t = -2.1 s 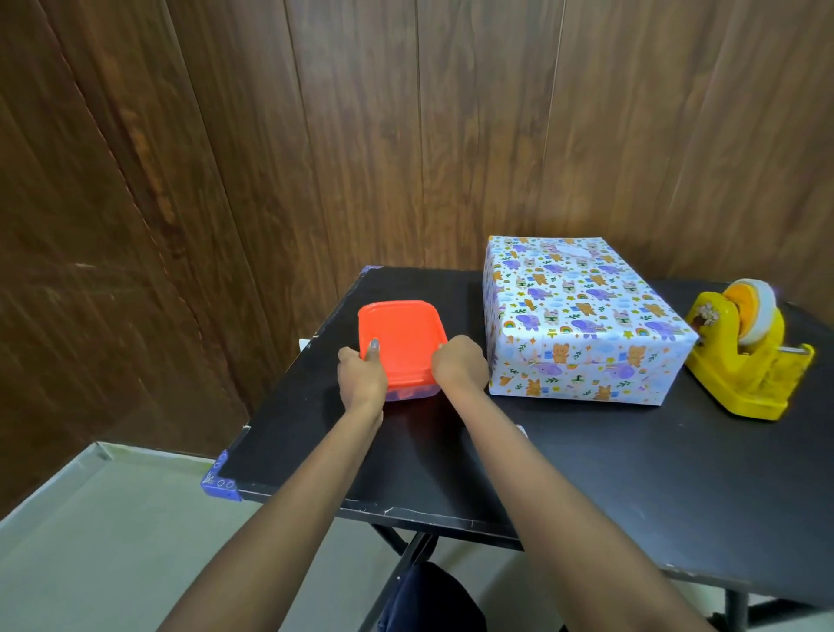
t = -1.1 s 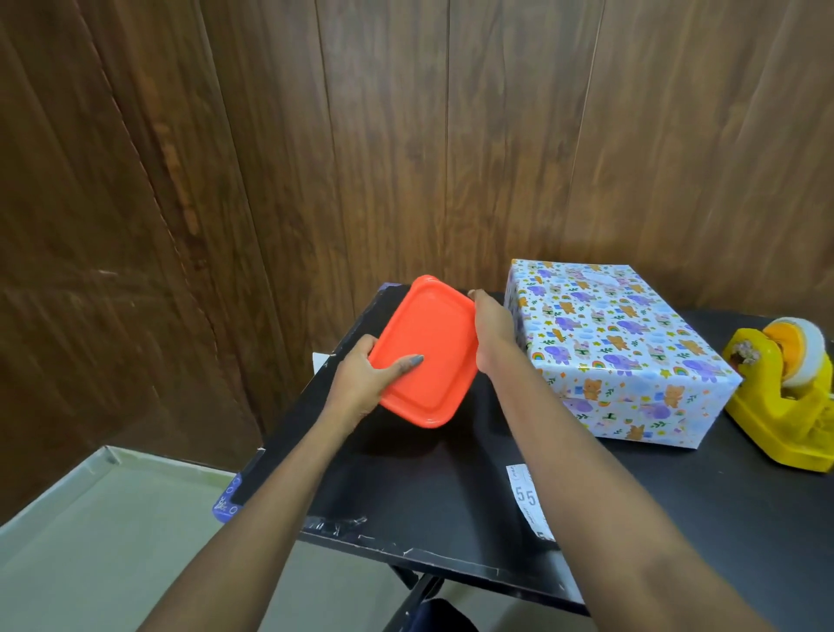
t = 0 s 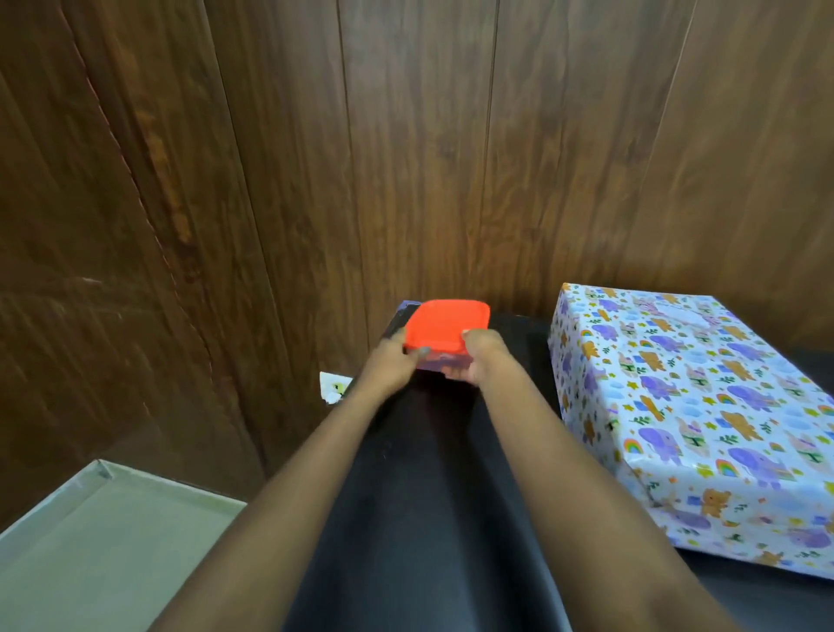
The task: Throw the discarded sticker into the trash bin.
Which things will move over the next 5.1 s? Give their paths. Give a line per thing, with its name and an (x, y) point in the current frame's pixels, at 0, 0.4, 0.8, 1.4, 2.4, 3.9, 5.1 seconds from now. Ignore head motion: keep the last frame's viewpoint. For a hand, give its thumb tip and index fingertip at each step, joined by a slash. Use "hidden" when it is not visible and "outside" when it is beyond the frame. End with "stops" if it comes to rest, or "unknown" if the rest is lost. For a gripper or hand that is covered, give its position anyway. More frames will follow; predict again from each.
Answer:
plastic container with orange lid: (446, 332) (434, 314) stops
gift-wrapped box: (697, 417) (697, 417) (697, 417) (697, 417) (656, 376) (636, 365) (636, 365)
left hand: (427, 349)/(411, 332) (423, 331)/(403, 314) (419, 325)/(404, 308) (596, 361)/(587, 340) (661, 417)/(606, 342) outside (700, 581)/(695, 569)
right hand: (460, 335)/(455, 336) (446, 323)/(457, 313) (460, 312)/(468, 304) (705, 343)/(683, 355) (739, 439)/(766, 382) outside outside

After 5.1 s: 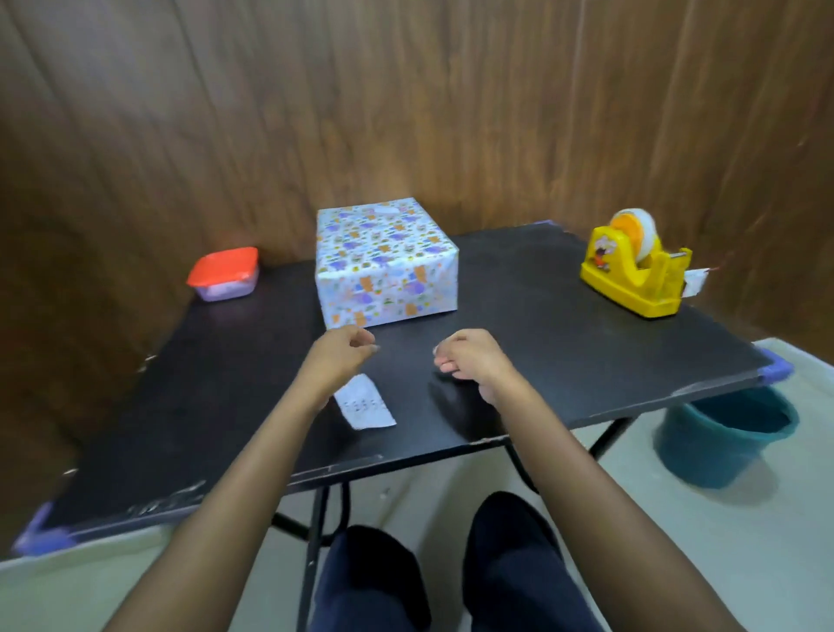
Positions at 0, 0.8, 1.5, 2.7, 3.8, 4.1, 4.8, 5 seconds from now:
white sticker backing paper: (364, 403) (398, 305) (477, 205) (744, 196) (762, 330) (733, 381) (789, 335) (789, 335)
left hand: (379, 345)/(379, 342) (378, 306)/(390, 300) (466, 216)/(469, 210) (659, 196)/(680, 189) (731, 309)/(738, 305) (711, 348)/(717, 348) (755, 259)/(765, 258) (768, 219)/(781, 214)
right hand: (442, 354)/(443, 358) (412, 303)/(400, 294) (484, 215)/(478, 206) (746, 209)/(749, 199) (777, 335)/(776, 330) (750, 377)/(740, 382) (802, 273)/(797, 263) (815, 229)/(813, 219)

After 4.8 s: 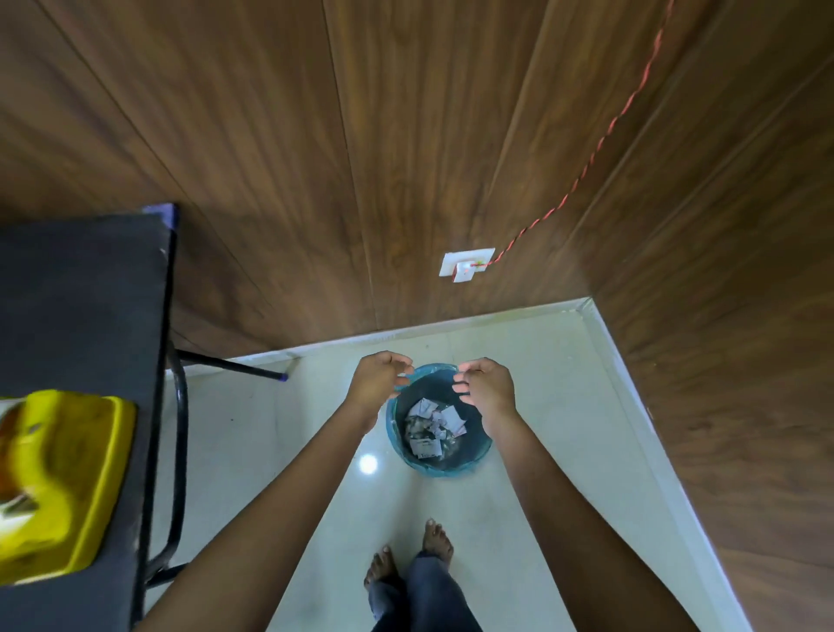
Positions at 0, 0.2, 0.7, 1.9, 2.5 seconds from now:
yellow tape dispenser: (55, 485) (55, 485) (55, 485) (37, 490) (46, 487)
left hand: (397, 366)/(411, 365) (368, 358)/(382, 356) (5, 474)/(19, 469) outside outside
right hand: (469, 378)/(459, 372) (453, 366)/(439, 363) (204, 429)/(166, 444) outside outside

